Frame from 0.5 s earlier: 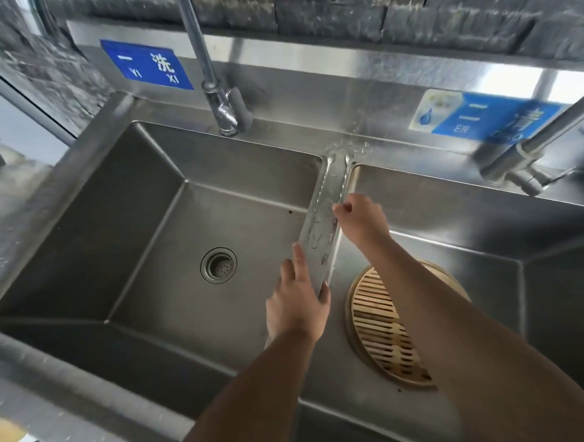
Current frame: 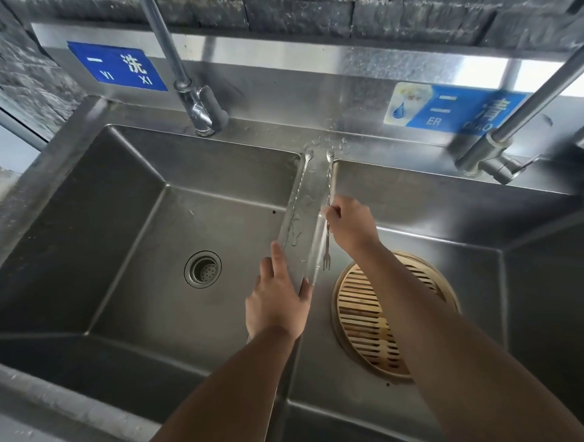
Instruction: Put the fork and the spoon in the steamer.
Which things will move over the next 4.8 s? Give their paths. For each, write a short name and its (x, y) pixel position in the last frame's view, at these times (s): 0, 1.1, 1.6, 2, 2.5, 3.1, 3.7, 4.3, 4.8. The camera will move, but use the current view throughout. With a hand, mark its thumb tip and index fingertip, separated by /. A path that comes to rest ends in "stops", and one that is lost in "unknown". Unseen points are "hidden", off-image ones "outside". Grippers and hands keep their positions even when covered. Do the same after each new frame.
twisted metal bar spoon with fork end: (328, 211) (398, 316) (405, 316) stops
right hand: (332, 207)/(333, 221) (402, 317)/(399, 327) (409, 316)/(404, 324) (412, 315)/(406, 320) (411, 312)/(408, 319) (412, 316)/(408, 319) (408, 313)/(409, 324) (383, 265)/(383, 273) (285, 206)/(297, 208)

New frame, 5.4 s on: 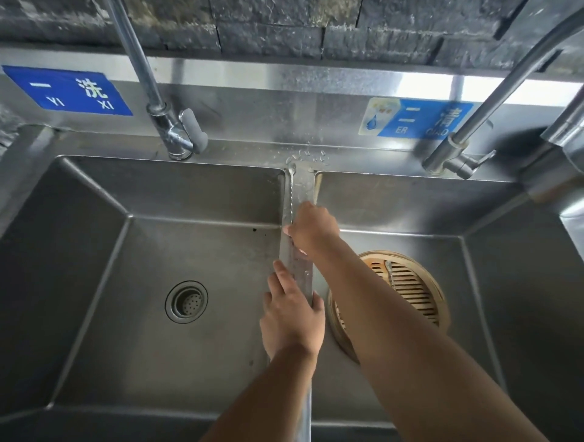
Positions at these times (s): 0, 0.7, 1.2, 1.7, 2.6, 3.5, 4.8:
twisted metal bar spoon with fork end: (291, 220) (316, 225) (360, 258) (377, 306) (370, 313) stops
left hand: (316, 293)/(275, 263) (316, 284)/(276, 260) (311, 285)/(276, 260) stops
right hand: (288, 227)/(303, 217) (317, 224)/(322, 235) (362, 263)/(361, 273) (379, 316)/(376, 318) (370, 321)/(373, 328) (366, 319)/(370, 326) (371, 315)/(374, 323)

